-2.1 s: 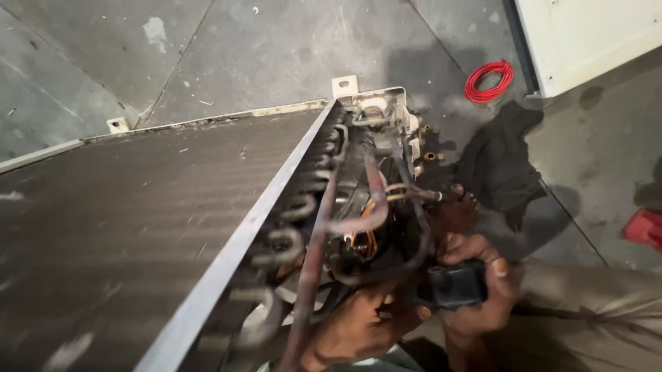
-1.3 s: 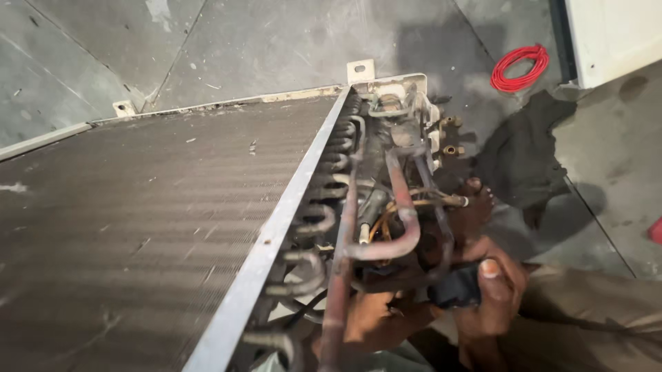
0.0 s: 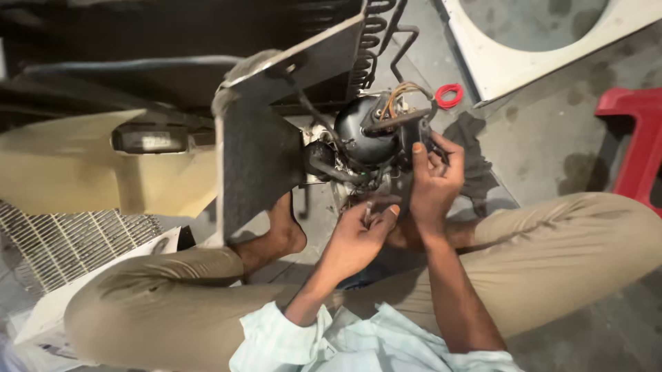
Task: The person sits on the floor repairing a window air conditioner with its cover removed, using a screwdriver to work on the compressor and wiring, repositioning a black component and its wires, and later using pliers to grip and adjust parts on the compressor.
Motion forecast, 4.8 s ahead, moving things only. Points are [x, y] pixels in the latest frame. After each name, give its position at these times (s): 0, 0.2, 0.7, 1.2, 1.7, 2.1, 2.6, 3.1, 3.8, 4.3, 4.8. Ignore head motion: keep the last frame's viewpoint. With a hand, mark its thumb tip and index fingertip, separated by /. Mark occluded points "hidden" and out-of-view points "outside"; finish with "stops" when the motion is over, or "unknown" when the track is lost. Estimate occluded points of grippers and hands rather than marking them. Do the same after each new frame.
black plastic terminal cover: [416, 137] [416, 130] [405, 130] [409, 120] [410, 118] [414, 106] [409, 106] [408, 101] [399, 105] stops
left hand: [397, 212]/[402, 205] [399, 213]/[405, 204] [404, 208]/[408, 197] [402, 208]/[411, 198] [403, 204]/[409, 193] [413, 203]/[420, 200] [411, 201]/[417, 197] [410, 150]/[406, 132] [393, 75]/[379, 99] [386, 80]/[379, 94] [391, 76]/[381, 95]
right hand: [420, 149]/[434, 138] [411, 138]/[432, 133] [398, 132]/[418, 128] [418, 127]/[430, 123] [419, 129]/[436, 123] [424, 124]/[432, 100] [407, 125]/[426, 94] [409, 121]/[419, 93] [385, 119]/[404, 90] [386, 123]/[406, 87] [383, 125]/[402, 97]

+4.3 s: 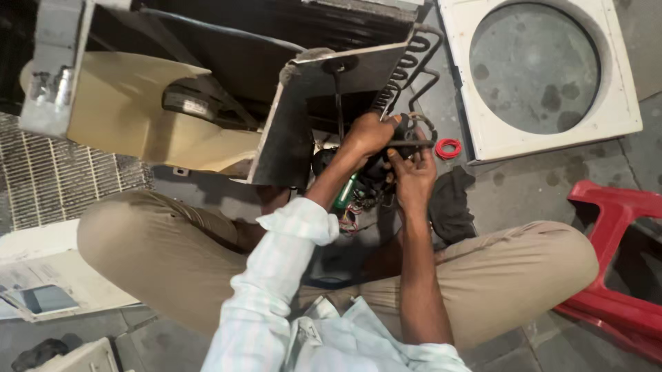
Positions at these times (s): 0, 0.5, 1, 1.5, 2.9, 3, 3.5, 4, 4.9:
green-handled screwdriver: [350, 183] [361, 180] [367, 183] hidden [377, 246] [375, 239] [377, 241] [383, 245] [344, 264]
left hand: [400, 116]/[390, 128] [404, 114]/[392, 128] [394, 115]/[389, 129] [405, 170]/[415, 168] [369, 198]/[399, 194] [363, 194]/[400, 186] [369, 199]/[385, 178] [379, 201]/[394, 176] [379, 235]/[404, 238]
right hand: [390, 152]/[414, 127] [388, 153]/[409, 134] [394, 155]/[416, 135] [402, 153]/[415, 138] [403, 164]/[416, 144] [414, 171]/[426, 154] [377, 224]/[373, 209] [413, 200]/[408, 193] [403, 126]/[397, 117]

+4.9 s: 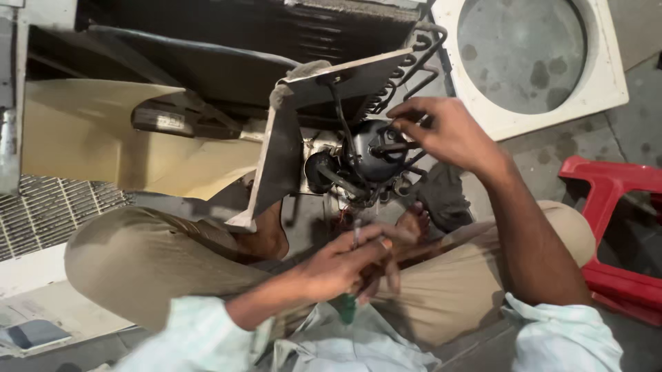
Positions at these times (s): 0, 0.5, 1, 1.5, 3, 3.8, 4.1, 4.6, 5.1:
left hand: [385, 244]/[411, 244] [373, 243]/[395, 245] [371, 236]/[390, 241] [373, 238]/[389, 243] [375, 246]/[392, 245] [374, 246]/[391, 245] [375, 245]/[393, 244] stops
right hand: [399, 125]/[392, 114] [407, 135]/[390, 118] [401, 136]/[392, 123] [403, 136]/[391, 118] [397, 142]/[395, 118] [400, 141]/[402, 124] [401, 142]/[395, 129] [398, 142]/[396, 128] [404, 138]/[404, 125]

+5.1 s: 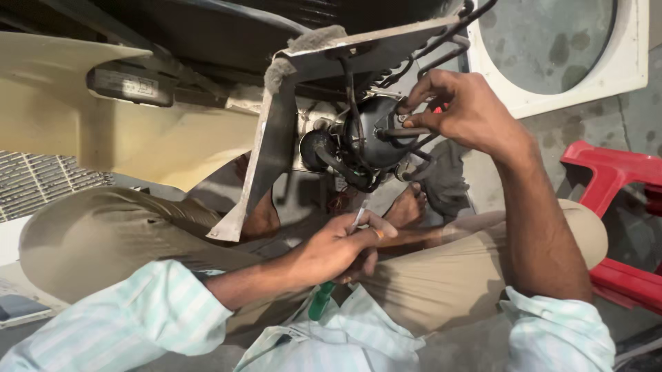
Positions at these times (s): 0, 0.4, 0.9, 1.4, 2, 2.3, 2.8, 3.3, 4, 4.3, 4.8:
green-handled screwdriver: [335, 269] [334, 268] [334, 269] [332, 269] [334, 267] [333, 268] [337, 241] [339, 228] stops
left hand: [378, 236]/[390, 236] [374, 237]/[390, 236] [375, 238]/[389, 236] [374, 237]/[388, 236] [372, 235]/[387, 235] [369, 238]/[384, 237] [367, 224]/[379, 224] [366, 217]/[379, 221] stops
right hand: [412, 120]/[414, 105] [413, 117]/[418, 111] [407, 121]/[401, 102] [408, 123]/[409, 105] [404, 122]/[413, 100] [402, 120]/[405, 105] [392, 121]/[392, 101] [398, 117]/[400, 93] [394, 121]/[381, 106] [397, 121]/[393, 106] [393, 119]/[399, 101]

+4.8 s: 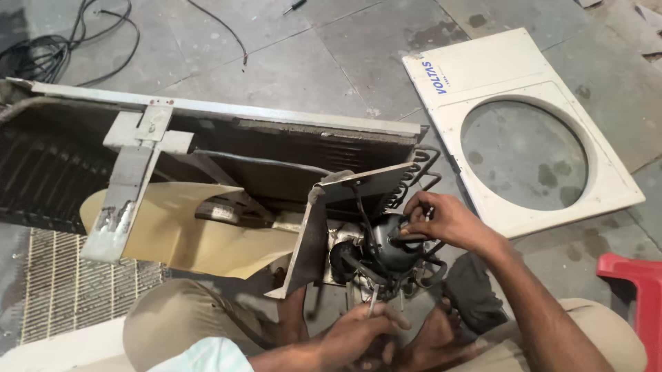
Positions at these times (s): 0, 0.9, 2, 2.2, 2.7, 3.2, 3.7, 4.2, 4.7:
right hand: [406, 231]/[411, 217] [409, 229]/[417, 216] [406, 229]/[424, 220] [403, 229]/[416, 213] [396, 225]/[400, 207] [399, 221]/[402, 201] stops

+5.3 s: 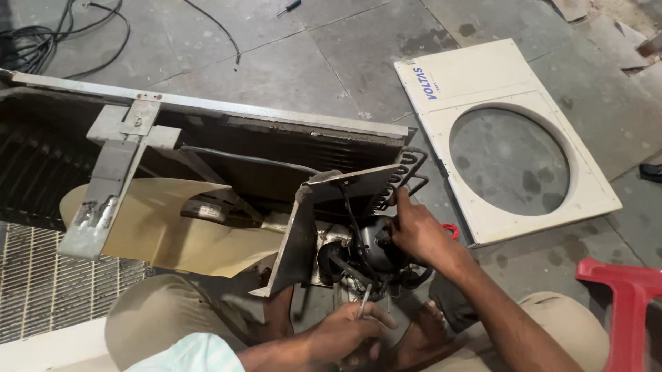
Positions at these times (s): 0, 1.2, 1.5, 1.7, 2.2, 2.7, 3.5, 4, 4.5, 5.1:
green-handled screwdriver: [356, 330] [356, 330] [356, 331] [357, 330] [356, 331] [339, 371] outside [276, 359] outside outside
left hand: [382, 330]/[392, 325] [380, 331]/[390, 326] [380, 332]/[390, 327] [382, 334]/[392, 327] [382, 333]/[392, 327] [379, 341]/[392, 339] [331, 351]/[349, 345] [313, 329]/[321, 333] [354, 363]/[367, 367] [369, 363]/[381, 367]
right hand: [392, 226]/[395, 198] [392, 225]/[396, 189] [383, 224]/[392, 207] [393, 226]/[393, 207] [394, 228]/[392, 200] [389, 228]/[398, 202] [384, 222]/[400, 197] outside outside [525, 371]/outside

